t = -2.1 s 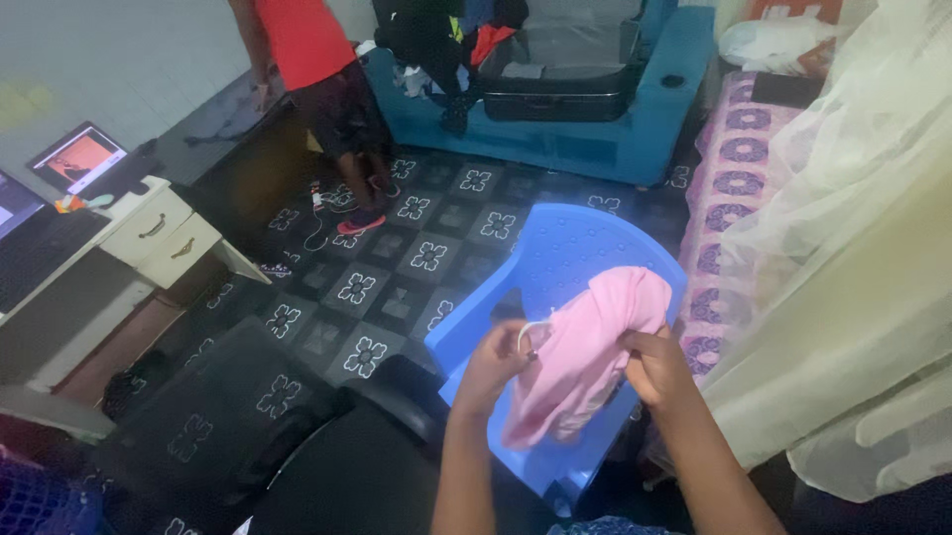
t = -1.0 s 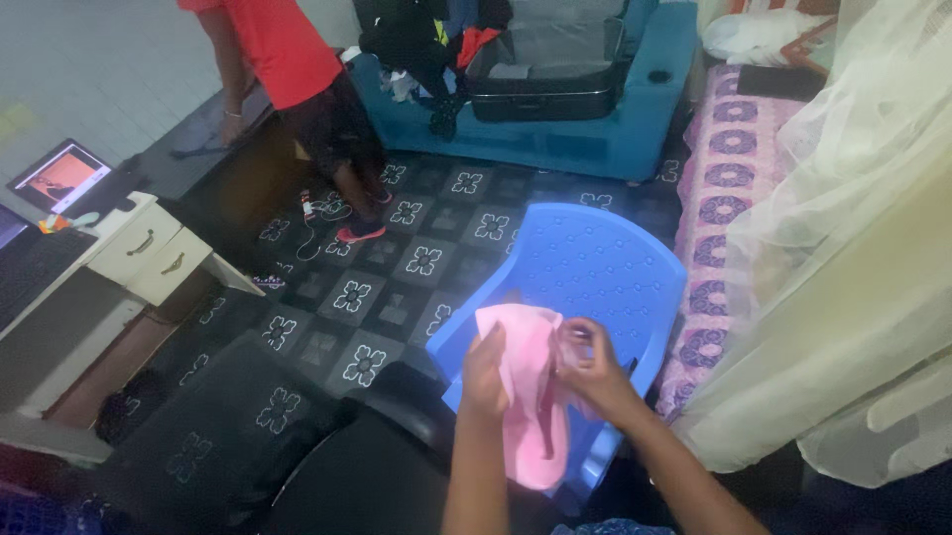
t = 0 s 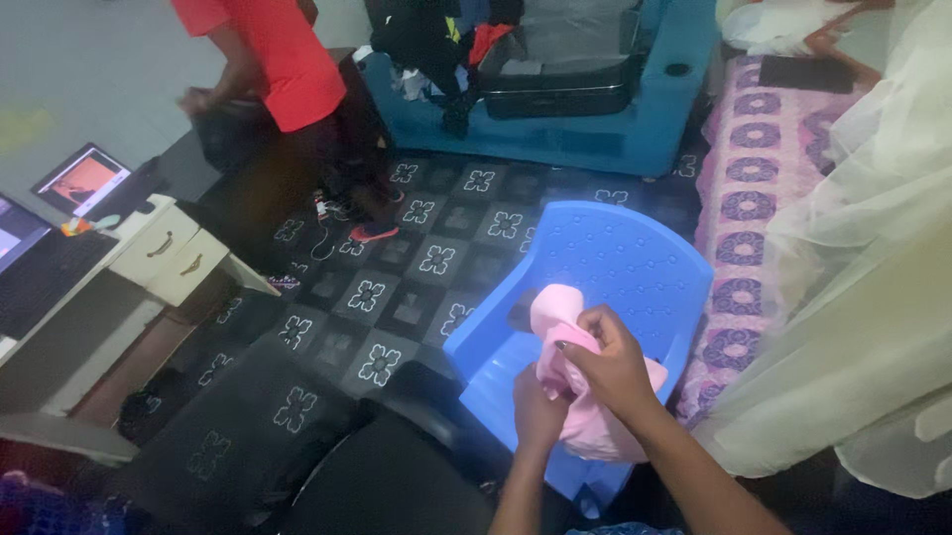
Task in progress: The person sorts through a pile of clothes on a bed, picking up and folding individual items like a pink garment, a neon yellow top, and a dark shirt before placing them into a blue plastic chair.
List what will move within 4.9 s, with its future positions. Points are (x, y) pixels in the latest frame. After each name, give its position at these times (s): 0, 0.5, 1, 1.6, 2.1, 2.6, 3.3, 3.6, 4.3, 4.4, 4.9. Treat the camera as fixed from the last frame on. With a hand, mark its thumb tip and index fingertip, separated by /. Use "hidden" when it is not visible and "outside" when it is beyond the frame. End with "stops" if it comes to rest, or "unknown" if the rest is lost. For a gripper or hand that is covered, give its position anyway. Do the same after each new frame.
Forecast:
pink garment: (580, 383) (543, 375) (527, 439) (525, 346) (547, 381) stops
left hand: (568, 391)/(542, 362) (445, 366)/(441, 354) (525, 384)/(535, 374) (489, 322)/(491, 307) (584, 439)/(585, 443) outside outside outside outside outside outside
right hand: (564, 348)/(577, 335) (614, 332)/(618, 316) (529, 389)/(528, 367) (596, 404)/(600, 388) (655, 451)/(657, 436) outside outside outside outside outside outside

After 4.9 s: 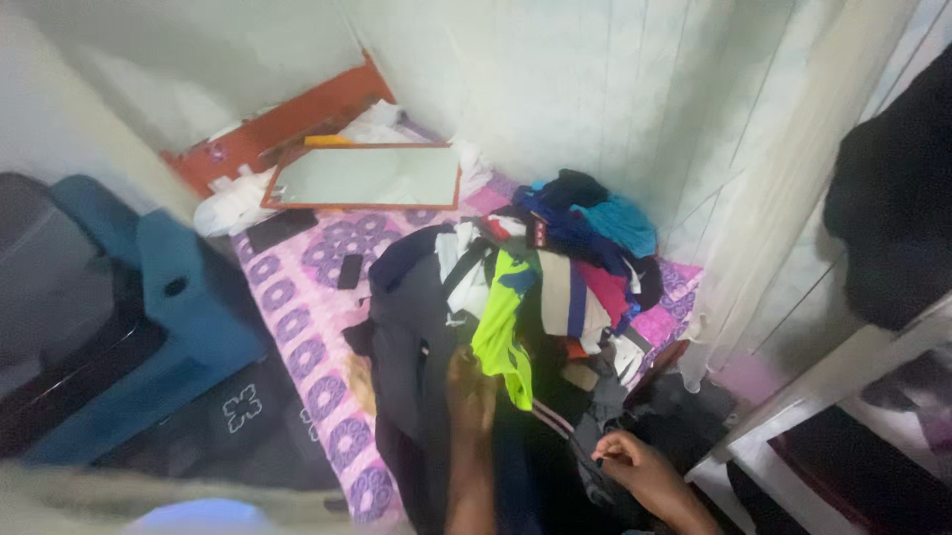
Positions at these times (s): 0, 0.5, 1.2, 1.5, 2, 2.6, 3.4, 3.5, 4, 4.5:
neon yellow top with blue panels: (503, 330) (544, 490) outside outside outside outside outside outside outside outside
left hand: (466, 358)/(476, 348) outside outside outside outside outside outside outside outside outside
right hand: (605, 466)/(601, 456) outside/(546, 533) outside outside outside outside outside outside outside outside

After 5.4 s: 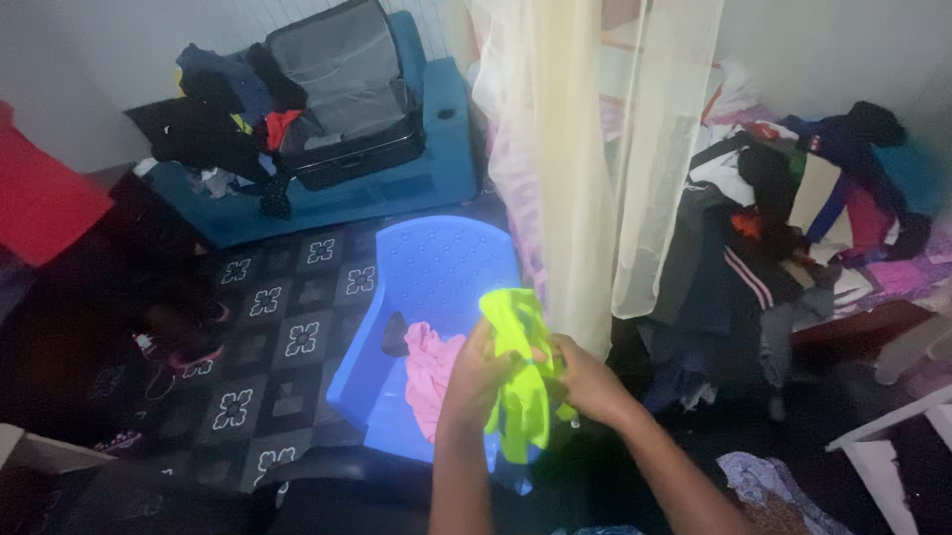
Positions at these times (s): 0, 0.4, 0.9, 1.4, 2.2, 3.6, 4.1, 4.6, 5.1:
neon yellow top with blue panels: (521, 372) (481, 371) (465, 408) (427, 471) (455, 368) hidden hidden hidden hidden
black shirt with red trim: (836, 149) (836, 149) (836, 149) (836, 149) (836, 149) (836, 149) (825, 137) (828, 178) (909, 148)
left hand: (520, 354)/(516, 309) (431, 367)/(425, 327) (450, 418)/(429, 343) (404, 408)/(401, 392) (470, 372)/(458, 357) (797, 292)/(792, 288) (783, 172)/(792, 160) (760, 215)/(759, 225) (793, 204)/(799, 211)
right hand: (542, 381)/(551, 341) (535, 343)/(542, 334) (486, 357)/(489, 349) (549, 342)/(547, 344) (711, 371)/(704, 374) (942, 338)/(930, 338) (921, 331)/(902, 338) (888, 322)/(878, 331) (859, 274)/(853, 279)

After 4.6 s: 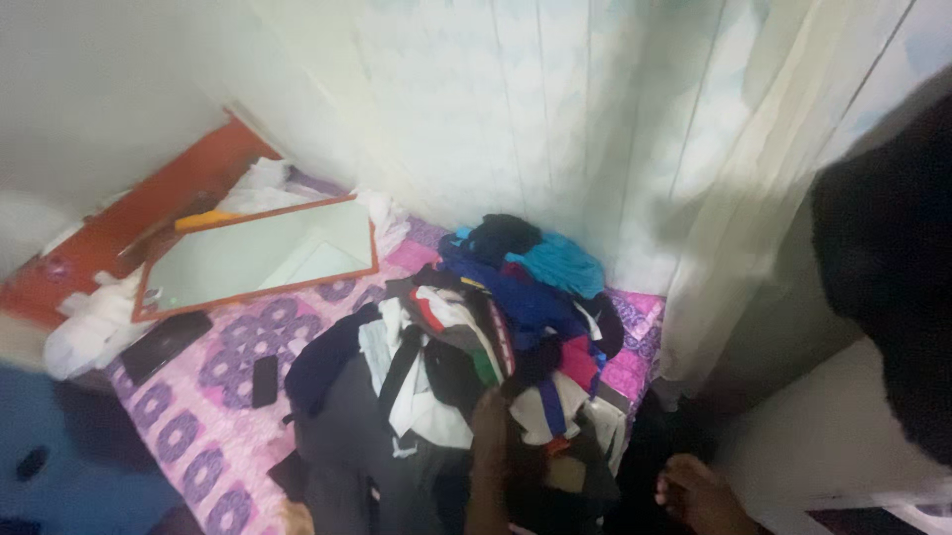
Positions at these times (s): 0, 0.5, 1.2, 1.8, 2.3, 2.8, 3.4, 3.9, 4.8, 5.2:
black shirt with red trim: (524, 361) outside outside outside outside outside outside outside outside outside
left hand: (496, 391)/(503, 391) outside outside outside outside outside outside outside outside outside
right hand: (669, 463)/(667, 469) outside outside outside outside outside outside outside outside outside

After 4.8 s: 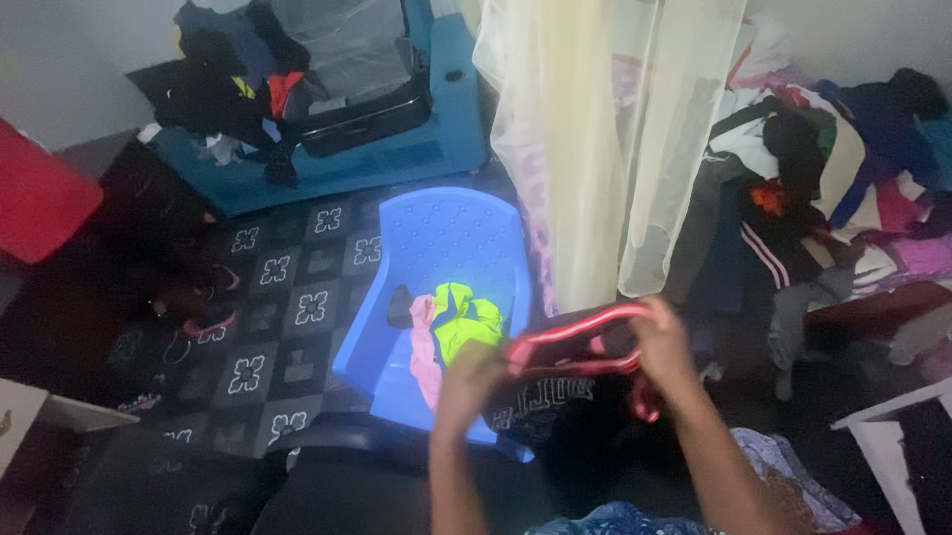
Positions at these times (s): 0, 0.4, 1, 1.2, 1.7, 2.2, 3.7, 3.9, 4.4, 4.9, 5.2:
black shirt with red trim: (580, 389) (525, 399) (383, 273) (420, 300) (423, 357) stops
cream garment with blue stripe: (843, 160) (843, 160) (843, 160) (843, 160) (843, 160) (843, 160) (871, 162) (870, 179) (911, 302) (809, 441) (734, 444)
left hand: (505, 373)/(505, 355) (495, 393)/(496, 376) (368, 266)/(357, 252) (416, 319)/(407, 308) (593, 368)/(590, 374) (795, 362)/(801, 360) (825, 232)/(823, 228) (822, 260)/(820, 257) (873, 340)/(874, 291) (777, 410)/(770, 342) (681, 401)/(671, 399)
right hand: (633, 317)/(629, 308) (565, 344)/(552, 326) (610, 347)/(601, 338) (626, 344)/(621, 336) (704, 347)/(697, 342) (903, 354)/(891, 348) (831, 269)/(856, 252) (825, 276)/(829, 261) (913, 316)/(884, 305) (819, 344)/(795, 341) (853, 356)/(826, 335)

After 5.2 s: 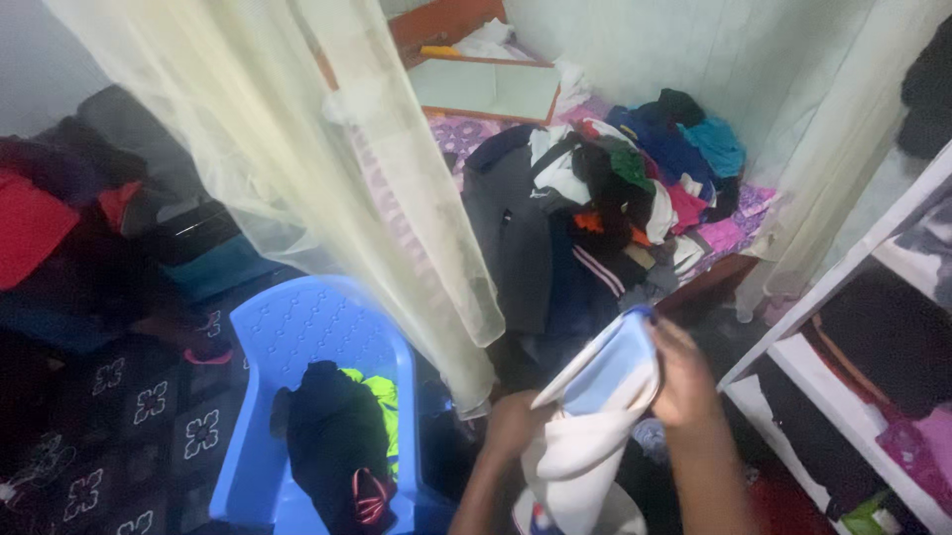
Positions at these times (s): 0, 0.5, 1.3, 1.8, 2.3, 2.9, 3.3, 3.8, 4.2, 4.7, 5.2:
cream garment with blue stripe: (588, 438) (496, 446) (470, 457) (479, 467) (468, 464) (453, 447) (476, 473) (495, 494) (459, 458) (437, 491) outside
left hand: (555, 408)/(549, 408) (517, 402)/(522, 388) (425, 428)/(399, 401) (483, 440)/(438, 393) (420, 399)/(438, 385) (417, 410)/(443, 394) (426, 422)/(398, 398) (443, 429)/(444, 408) (376, 425)/(383, 414) (396, 448)/(389, 432) (404, 513)/(390, 488)
right hand: (647, 330)/(629, 317) (527, 421)/(532, 372) (506, 404)/(492, 392) (511, 423)/(489, 391) (532, 401)/(553, 380) (517, 416)/(512, 388) (537, 391)/(516, 383) (513, 436)/(514, 403) (561, 409)/(568, 389) (497, 417)/(494, 405) (434, 458)/(424, 434)

